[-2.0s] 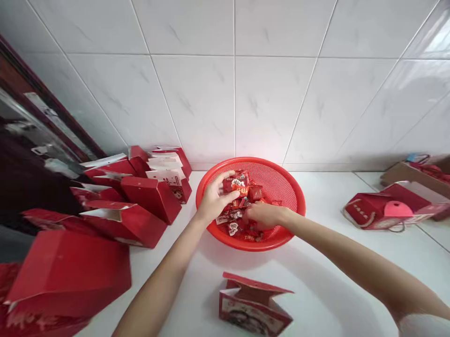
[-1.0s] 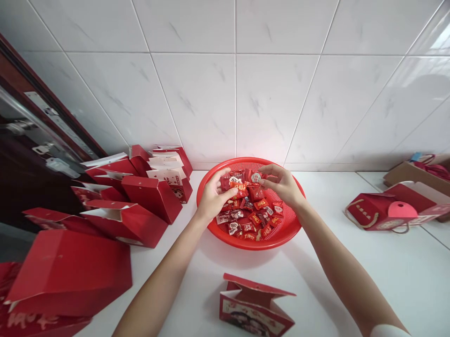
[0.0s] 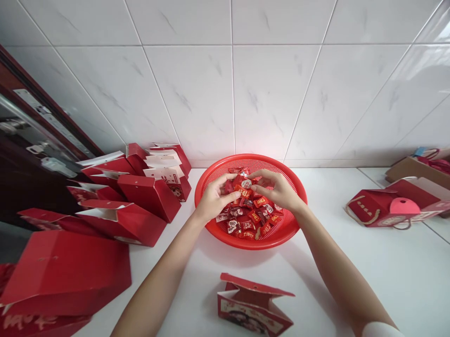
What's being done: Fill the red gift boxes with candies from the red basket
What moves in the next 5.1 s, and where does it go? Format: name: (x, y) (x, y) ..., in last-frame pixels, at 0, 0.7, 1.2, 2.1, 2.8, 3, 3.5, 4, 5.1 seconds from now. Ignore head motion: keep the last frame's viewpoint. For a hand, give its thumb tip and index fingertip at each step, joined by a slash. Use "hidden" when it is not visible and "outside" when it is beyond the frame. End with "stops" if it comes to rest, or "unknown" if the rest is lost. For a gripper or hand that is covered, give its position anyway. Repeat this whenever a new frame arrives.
handful of red wrapped candies: (238, 184) (233, 176) (217, 169) (230, 178) (237, 182) (239, 182) (239, 184) (238, 185) (243, 187)
left hand: (244, 193)/(242, 178) (236, 181)/(228, 171) (220, 173)/(210, 166) (234, 183)/(226, 171) (233, 184)/(236, 176) (238, 190)/(243, 184) (243, 188)/(241, 177) (245, 186)/(243, 181) (251, 202)/(246, 185)
right hand: (250, 186)/(247, 182) (256, 173)/(252, 165) (249, 176)/(246, 171) (236, 186)/(231, 179) (239, 185)/(242, 179) (241, 185)/(245, 180) (240, 197)/(230, 170) (239, 197)/(227, 178) (247, 198)/(235, 177)

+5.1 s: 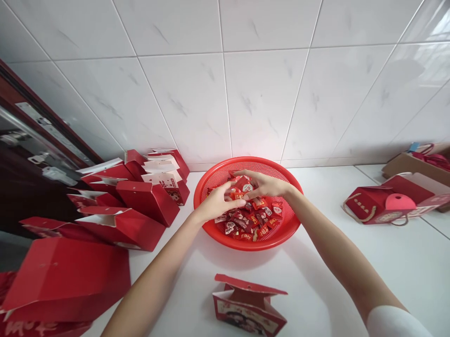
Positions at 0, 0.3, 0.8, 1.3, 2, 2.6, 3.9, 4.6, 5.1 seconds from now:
handful of red wrapped candies: (239, 189) (238, 187) (215, 185) (219, 188) (230, 179) (228, 182) (236, 188) stops
left hand: (248, 203)/(243, 186) (241, 185)/(238, 190) (218, 174)/(216, 181) (224, 177)/(222, 185) (229, 176)/(230, 174) (231, 177)/(232, 176) (239, 190)/(236, 187) (229, 180)/(226, 181) (230, 180)/(225, 186)
right hand: (243, 199)/(231, 179) (240, 199)/(228, 172) (252, 186)/(248, 184) (253, 173)/(247, 173) (243, 174)/(240, 176) (252, 159)/(256, 162) (241, 181)/(245, 172) (240, 182)/(243, 180) (237, 188)/(242, 181)

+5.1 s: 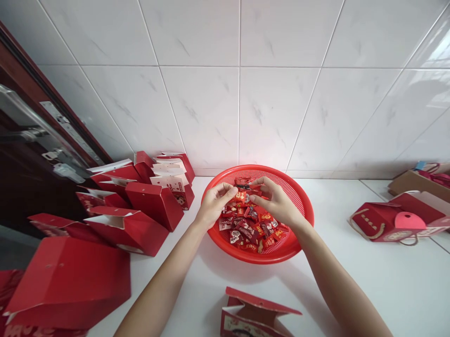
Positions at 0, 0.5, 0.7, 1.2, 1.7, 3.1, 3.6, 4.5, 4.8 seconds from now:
left hand: (242, 188)/(234, 194) (246, 190)/(236, 198) (247, 191)/(235, 200) (246, 193)/(241, 186) (250, 204)/(247, 194) (238, 189)/(235, 185) (237, 188)/(232, 184) (239, 189)/(234, 184) (240, 191)/(237, 185)
right hand: (247, 196)/(251, 189) (245, 207)/(242, 192) (241, 210)/(240, 194) (247, 202)/(244, 192) (249, 203)/(244, 189) (260, 187)/(260, 188) (250, 244)/(241, 232) (256, 206)/(251, 203) (248, 197)/(241, 175)

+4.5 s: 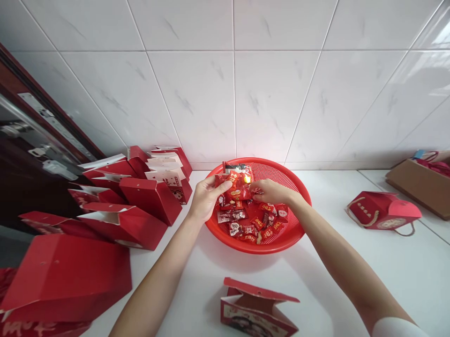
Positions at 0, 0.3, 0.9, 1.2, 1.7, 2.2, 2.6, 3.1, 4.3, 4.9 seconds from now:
red gift box with cartoon couple: (257, 309) (257, 309) (257, 309) (257, 309) (272, 325) (261, 275) (254, 268) (251, 269) stops
handful of red wrapped candies: (236, 181) (237, 182) (250, 207) (299, 223) (297, 288) (293, 302) (256, 278) (252, 271) stops
left hand: (235, 182)/(231, 177) (236, 183)/(234, 178) (256, 230)/(238, 183) (234, 320)/(240, 306) (256, 287)/(267, 304) (240, 291)/(272, 268) (259, 299)/(273, 265) (229, 275)/(254, 237) (231, 275)/(253, 240) (227, 277)/(247, 237)
right hand: (254, 198)/(248, 196) (245, 189)/(238, 168) (259, 230)/(254, 192) (305, 247)/(300, 202) (301, 310)/(275, 263) (296, 320)/(272, 289) (264, 293)/(241, 267) (259, 278)/(243, 268) (257, 266)/(249, 273) (258, 269)/(248, 276)

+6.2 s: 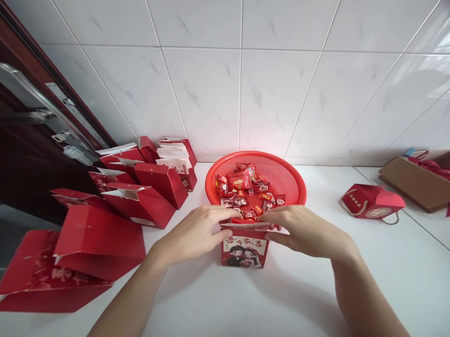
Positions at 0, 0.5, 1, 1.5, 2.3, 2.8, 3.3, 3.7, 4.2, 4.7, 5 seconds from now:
red gift box with cartoon couple: (245, 246) (245, 249) (255, 255) (342, 201) (386, 197) (385, 199) (382, 207) stops
red gift box with white label: (101, 242) (101, 242) (101, 242) (101, 242) (101, 242) (101, 242) (106, 244) (110, 246) (218, 262) (224, 248) (224, 248)
left hand: (229, 229)/(244, 217) (227, 226)/(227, 235) (239, 239)/(242, 248) (268, 279)/(276, 285) (261, 269)/(270, 275) (243, 247)/(251, 249) unknown
right hand: (267, 232)/(272, 238) (256, 228)/(274, 238) (275, 239)/(278, 248) (358, 192)/(363, 198) (403, 189)/(408, 192) unknown

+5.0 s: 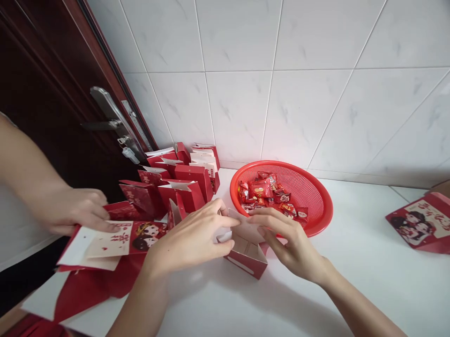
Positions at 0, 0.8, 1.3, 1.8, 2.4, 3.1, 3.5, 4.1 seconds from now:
red gift box with white label: (246, 247) (248, 252) (251, 261) (251, 260) stops
red candy with white label: hidden hidden hidden hidden hidden (266, 188) (243, 192) (238, 191)
left hand: (229, 238)/(234, 242) (235, 241)/(236, 249) (236, 245)/(238, 258) (239, 241)/(238, 256) (239, 241)/(238, 257) (245, 242)/(243, 258) (249, 198)/(246, 188) (243, 192)/(240, 196)
right hand: (262, 228)/(248, 230) (283, 202)/(279, 204) (288, 211)/(287, 207) (280, 198)/(281, 200) (282, 209)/(281, 204) (266, 185)/(270, 186) (246, 191)/(248, 194) (264, 203)/(259, 206)

